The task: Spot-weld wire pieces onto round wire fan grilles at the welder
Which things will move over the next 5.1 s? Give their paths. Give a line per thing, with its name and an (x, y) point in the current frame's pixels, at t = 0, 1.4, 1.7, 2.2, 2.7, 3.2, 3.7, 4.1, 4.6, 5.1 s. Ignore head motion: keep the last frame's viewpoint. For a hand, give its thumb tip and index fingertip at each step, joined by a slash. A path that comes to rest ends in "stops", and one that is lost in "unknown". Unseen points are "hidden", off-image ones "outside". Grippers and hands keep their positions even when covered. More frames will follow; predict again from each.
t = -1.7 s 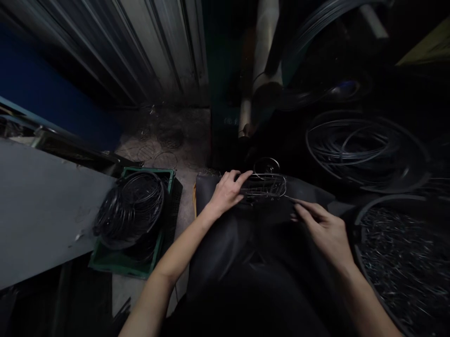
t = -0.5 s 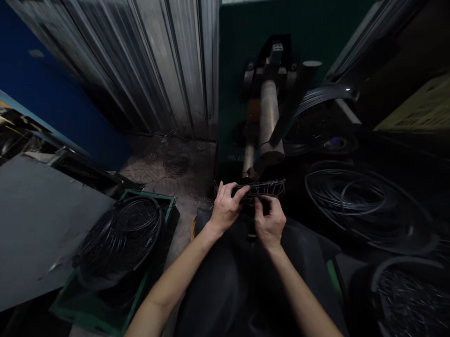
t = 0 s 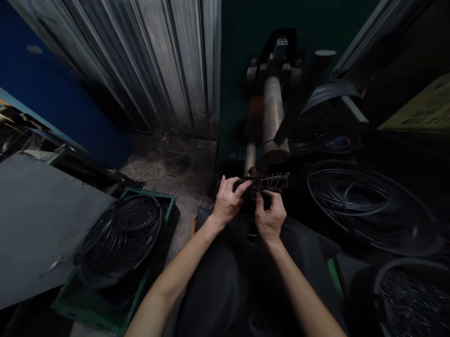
round wire fan grille: (254, 184) (250, 189) (265, 224) (253, 239) (264, 238) (264, 238) (263, 223) (257, 212) (253, 199) (254, 195)
left hand: (239, 195)/(249, 181) (230, 198)/(231, 181) (240, 228)/(249, 208) (234, 239)/(232, 207) (247, 246)/(250, 223) (250, 244)/(256, 222) (253, 229)/(258, 209) (248, 219)/(252, 202) (243, 208)/(249, 193) (244, 206)/(248, 189)
right hand: (259, 194)/(259, 194) (386, 289)/(391, 293) unknown

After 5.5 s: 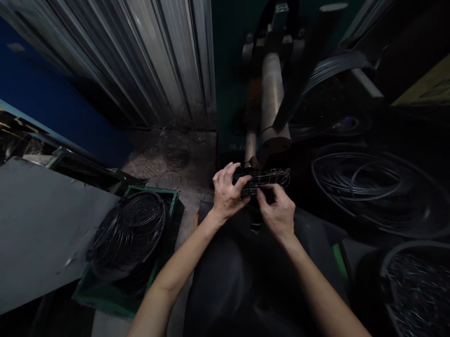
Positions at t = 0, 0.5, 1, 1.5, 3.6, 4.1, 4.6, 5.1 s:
round wire fan grille: (257, 181) (258, 177) (255, 175) (259, 176) (254, 240) (246, 226) (251, 198) (256, 191)
left hand: (248, 194)/(249, 176) (249, 188)/(248, 172) (249, 185)/(248, 169) (249, 184)/(245, 167) (204, 259)/(198, 253) (201, 246)/(185, 251) (193, 210)/(179, 134) (209, 190)/(220, 108)
right hand: (259, 189)/(259, 190) (258, 184)/(259, 185) (258, 183)/(259, 183) (267, 187)/(268, 182) (290, 202)/(290, 201) (280, 184)/(287, 187) (278, 173)/(291, 177) (288, 175)/(294, 175)

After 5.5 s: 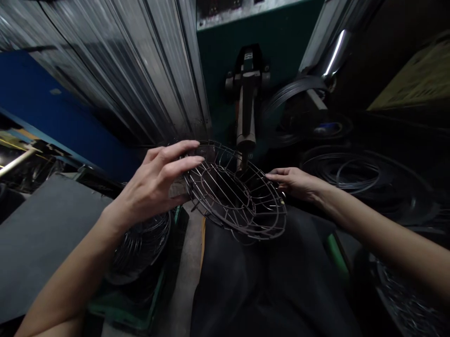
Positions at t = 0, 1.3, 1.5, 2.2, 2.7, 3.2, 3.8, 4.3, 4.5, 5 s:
round wire fan grille: (234, 191) (234, 197) (236, 199) (244, 169) (247, 176) (225, 209) (228, 198) (218, 195) (216, 192) (226, 195)
left hand: (197, 193)/(205, 160) (191, 206)/(178, 177) (193, 204)/(186, 178) (210, 161)/(230, 91) (210, 169)/(236, 97) (185, 218)/(216, 203) (184, 210)/(213, 198) (191, 218)/(215, 213) (189, 220)/(211, 214) (195, 211)/(221, 200)

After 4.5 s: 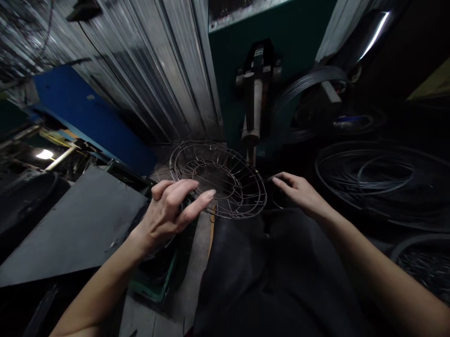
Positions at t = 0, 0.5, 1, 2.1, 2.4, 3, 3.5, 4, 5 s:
round wire fan grille: (218, 180) (225, 181) (243, 174) (233, 176) (233, 177) (232, 175) (233, 175) (234, 175) (236, 178)
left hand: (195, 203)/(212, 196) (200, 195)/(219, 184) (221, 165)/(247, 130) (208, 201)/(203, 201) (206, 203)/(200, 195) (210, 201)/(199, 189) (211, 203)/(203, 190) (213, 201)/(207, 195) (217, 206)/(218, 208)
right hand: (271, 179)/(269, 182) (266, 174)/(263, 176) (261, 167)/(262, 171) (258, 159)/(262, 158) (259, 162)/(261, 160) (256, 163)/(261, 159) (257, 162)/(260, 159) (258, 161)/(260, 159) (263, 155)/(261, 152)

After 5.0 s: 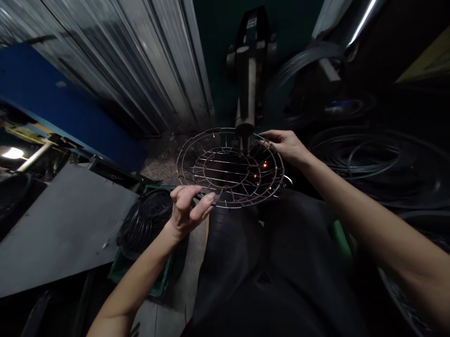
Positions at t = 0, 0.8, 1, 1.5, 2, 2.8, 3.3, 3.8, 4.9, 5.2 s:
round wire fan grille: (230, 168) (224, 180) (213, 183) (215, 226) (238, 245) (246, 236) (258, 206) (267, 205) (276, 174) (268, 182)
left hand: (211, 200)/(212, 202) (207, 199)/(206, 196) (185, 161)/(179, 181) (175, 194)/(161, 208) (201, 185)/(196, 202) (209, 175)/(205, 151) (222, 174)/(219, 169) (228, 154)/(226, 155) (225, 133)/(224, 134) (225, 132)/(224, 135)
right hand: (257, 143)/(255, 140) (299, 157)/(292, 153) (302, 161)/(293, 156) (288, 192)/(281, 187) (259, 182)/(253, 181) (262, 179)/(256, 181) (279, 166)/(279, 167) (292, 160)/(289, 161) (291, 130)/(290, 130) (290, 135)/(289, 136)

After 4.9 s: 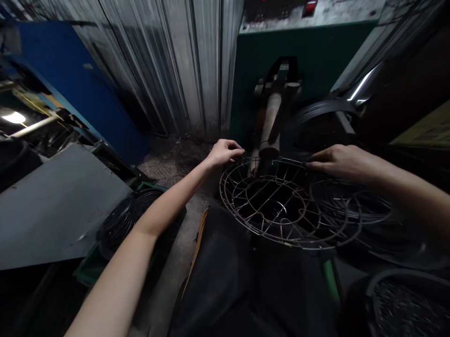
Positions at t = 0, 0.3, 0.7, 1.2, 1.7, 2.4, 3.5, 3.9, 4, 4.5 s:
round wire fan grille: (287, 203) (277, 209) (254, 203) (258, 205) (255, 201) (251, 203) (249, 202) (248, 201) stops
left hand: (245, 151)/(243, 153) (245, 151)/(244, 153) (255, 148)/(251, 150) (259, 147)/(253, 147) (261, 146)/(254, 147) (263, 148)/(260, 148) (260, 148)/(255, 147) (262, 149)/(260, 148) stops
right hand: (308, 164)/(306, 164) (307, 169)/(304, 169) (289, 144)/(280, 146) (284, 143)/(273, 143) (276, 152)/(271, 161) (271, 169)/(270, 166) (265, 171)/(272, 169) stops

